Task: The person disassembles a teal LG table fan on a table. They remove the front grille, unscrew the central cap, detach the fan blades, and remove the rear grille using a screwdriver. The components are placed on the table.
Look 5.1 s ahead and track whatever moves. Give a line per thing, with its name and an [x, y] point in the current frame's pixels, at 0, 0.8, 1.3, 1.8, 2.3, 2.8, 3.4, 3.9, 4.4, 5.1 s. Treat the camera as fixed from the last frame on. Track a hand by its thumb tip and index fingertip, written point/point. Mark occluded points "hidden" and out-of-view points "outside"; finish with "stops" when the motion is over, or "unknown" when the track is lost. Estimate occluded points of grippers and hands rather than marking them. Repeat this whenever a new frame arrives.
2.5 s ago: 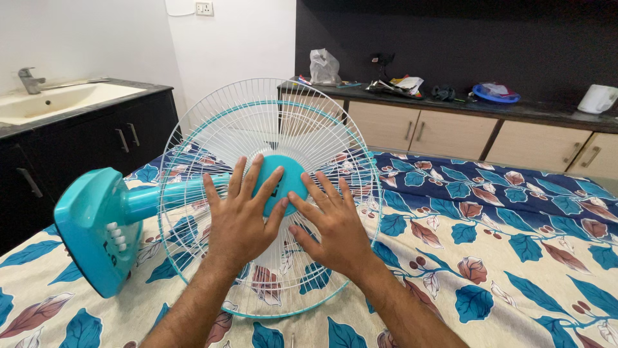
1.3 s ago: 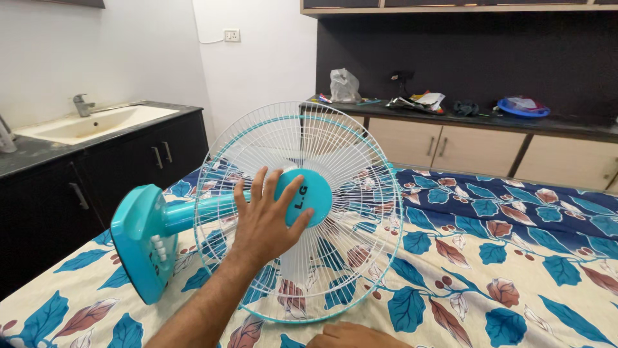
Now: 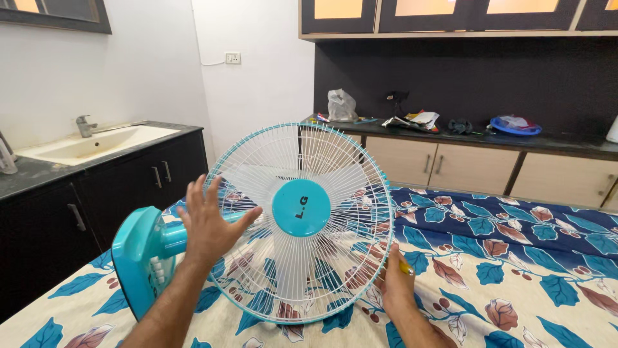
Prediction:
teal table fan with rear grille: [256, 220] [251, 214] [253, 217] [253, 213] [270, 178] [290, 153] [305, 175] [302, 170] [297, 164] [296, 157]
front fan grille with teal rim: [301, 210] [286, 201] [292, 203] [291, 199] [300, 148] [301, 115] [304, 153] [300, 151] stops
yellow screwdriver: [404, 265] [398, 264] [394, 270] [383, 260] [419, 178] [455, 66] [440, 65] [427, 55] [409, 67] [417, 50]
translucent white fan blades: [295, 215] [283, 206] [287, 208] [288, 204] [301, 153] [297, 118] [310, 149] [303, 148] stops
left hand: [259, 215]/[218, 178] [234, 198]/[189, 193] [226, 191]/[190, 198] [223, 190]/[201, 192] [225, 166]/[209, 169] [241, 180]/[231, 187] [269, 215]/[259, 221] [273, 215]/[264, 220] [284, 213]/[254, 224] [285, 209]/[241, 230]
right hand: [394, 248]/[383, 247] [386, 242]/[374, 240] [389, 246]/[381, 241] [376, 234]/[372, 231] [403, 157]/[398, 151] [426, 49]/[415, 39] [405, 61]/[397, 35] [383, 49]/[390, 28] [381, 41]/[390, 26] [403, 22]/[415, 28]

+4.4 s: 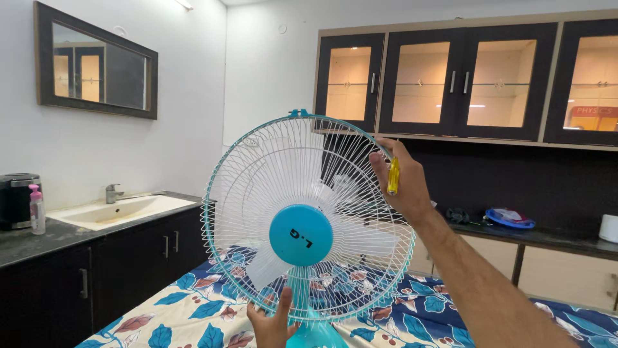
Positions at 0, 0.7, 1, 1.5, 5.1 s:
yellow screwdriver: [394, 174] [400, 161] [397, 152] [389, 141] [323, 114]
left hand: [288, 287]/[259, 296] [289, 283]/[246, 302] [290, 290]/[251, 304] [298, 292]/[254, 299] [288, 294]/[250, 309]
right hand: [371, 156]/[379, 143] [389, 142]/[399, 146] [384, 134]/[383, 130] [375, 126]/[383, 128] [332, 112]/[330, 112]

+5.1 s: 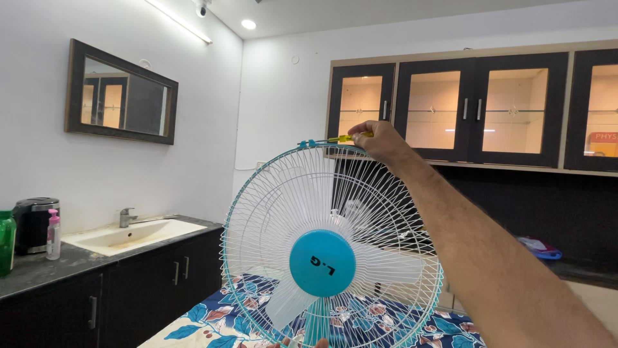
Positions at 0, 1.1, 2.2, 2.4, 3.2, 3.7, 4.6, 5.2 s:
teal table fan with rear grille: [323, 263] [324, 263] [322, 260] [318, 260] [316, 262] [322, 261] [328, 272] [324, 286]
front fan grille with teal rim: [323, 262] [322, 261] [321, 258] [318, 258] [316, 258] [325, 256] [350, 253] [364, 267]
yellow screwdriver: [346, 138] [347, 141] [347, 140] [344, 141] [345, 140] [361, 156] [401, 160] [434, 170]
translucent white fan blades: [325, 258] [325, 256] [324, 254] [320, 254] [319, 253] [320, 256] [327, 267] [326, 281]
left hand: [307, 319]/[265, 335] [305, 321]/[264, 334] [308, 321]/[267, 334] [308, 322]/[266, 334] [306, 323]/[262, 334] [300, 321]/[265, 329] [305, 313]/[265, 316] [305, 316]/[255, 318]
right hand: [355, 137]/[352, 136] [354, 135]/[356, 148] [353, 135]/[354, 139] [351, 133]/[354, 142] [353, 132]/[357, 144] [363, 161]/[370, 164] [405, 166]/[405, 167] [440, 177]/[434, 186]

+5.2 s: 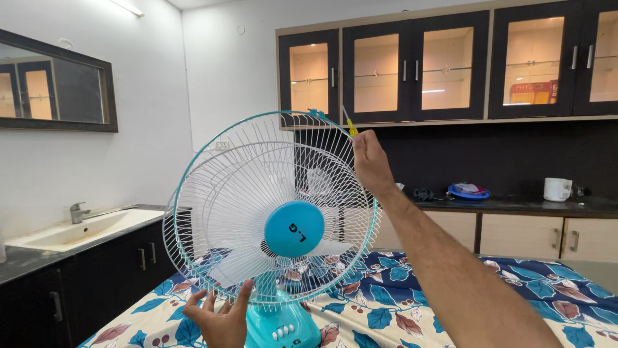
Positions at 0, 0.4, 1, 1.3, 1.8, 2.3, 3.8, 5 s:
teal table fan with rear grille: [266, 251] [266, 251] [269, 248] [273, 245] [274, 242] [273, 239] [267, 245] [215, 268]
front fan grille with teal rim: [293, 226] [296, 232] [300, 233] [303, 241] [367, 256] [448, 294] [419, 304] [419, 304]
yellow screwdriver: [352, 130] [368, 120] [384, 138] [381, 143] [416, 148] [461, 277] [327, 181] [321, 271]
translucent white fan blades: [267, 246] [269, 245] [268, 245] [272, 245] [270, 241] [271, 234] [274, 239] [250, 253]
black central fan cap: [267, 248] [267, 246] [266, 246] [270, 247] [269, 246] [270, 239] [274, 246] [250, 253]
left hand: [248, 279]/[201, 290] [214, 274]/[202, 277] [164, 221]/[164, 209] [187, 198]/[186, 190] [182, 192]/[183, 200] [178, 188]/[178, 196] [245, 292]/[227, 291] [150, 253]/[143, 256]
right hand: [358, 136]/[355, 145] [376, 125]/[369, 137] [390, 146]/[383, 158] [386, 147]/[380, 162] [427, 152]/[425, 166] [458, 285]/[469, 278] [332, 184]/[343, 188] [324, 275]/[320, 284]

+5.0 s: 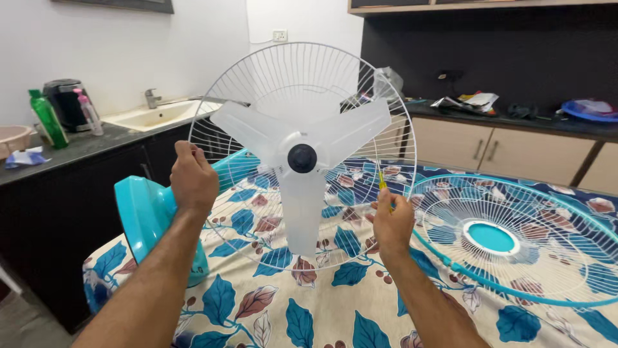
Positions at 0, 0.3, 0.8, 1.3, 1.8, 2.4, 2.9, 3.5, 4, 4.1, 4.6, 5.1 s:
teal table fan with rear grille: [266, 169] [268, 183] [275, 187] [254, 188] stops
yellow screwdriver: [383, 186] [369, 208] [369, 218] [380, 221] [423, 232] [376, 261] stops
translucent white fan blades: [302, 158] [303, 174] [300, 178] [303, 181] [306, 182] [308, 180] [303, 175] [299, 180] [296, 178] [298, 177] [307, 177] [311, 178]
black central fan cap: [302, 158] [303, 174] [300, 177] [301, 180] [303, 179] [305, 179] [302, 178] [300, 178] [297, 177] [299, 177] [304, 176] [307, 177]
left hand: [199, 147]/[193, 149] [210, 158]/[205, 159] [220, 170]/[210, 167] [291, 184]/[296, 167] [304, 186]/[303, 170] [307, 185]/[304, 169] [308, 186]/[304, 167] [281, 174]/[255, 159] [302, 177]/[285, 169] [309, 184]/[293, 172] [316, 176]/[291, 180] [317, 181]/[293, 178]
right hand: [384, 190]/[376, 199] [372, 214]/[365, 223] [371, 219]/[376, 225] [384, 217]/[388, 221] [430, 233]/[441, 246] [391, 204]/[397, 192] [312, 174]/[311, 162] [312, 177]/[310, 166] [311, 176]/[315, 156] [316, 170]/[329, 149] [325, 169]/[337, 179] [328, 168]/[336, 177]

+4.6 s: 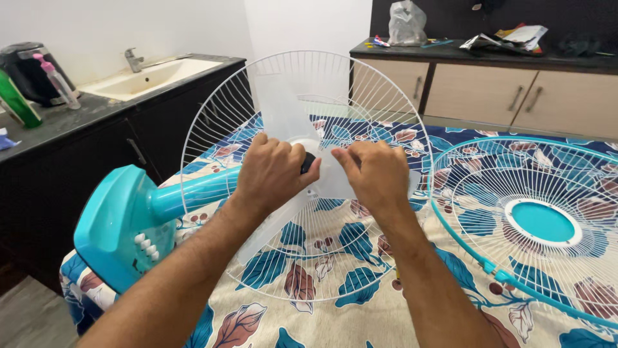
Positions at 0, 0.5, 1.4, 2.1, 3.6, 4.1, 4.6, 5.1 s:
translucent white fan blades: [309, 164] [315, 165] [288, 161] [295, 163] [297, 167] [298, 174] [305, 162] [306, 170]
black central fan cap: [306, 162] [310, 163] [290, 159] [297, 162] [301, 167] [302, 173] [310, 166] [306, 170]
left hand: [321, 162]/[289, 169] [322, 169]/[291, 166] [284, 170]/[280, 170] [284, 169]/[283, 172] [287, 172]/[287, 180] [291, 176]/[290, 187] [291, 177]/[275, 181] [306, 191]/[318, 160]
right hand: [333, 152]/[349, 165] [337, 152]/[349, 162] [279, 170]/[305, 152] [282, 165]/[317, 170] [291, 176]/[312, 159] [295, 177]/[315, 166] [304, 179]/[316, 155] [340, 170]/[347, 129]

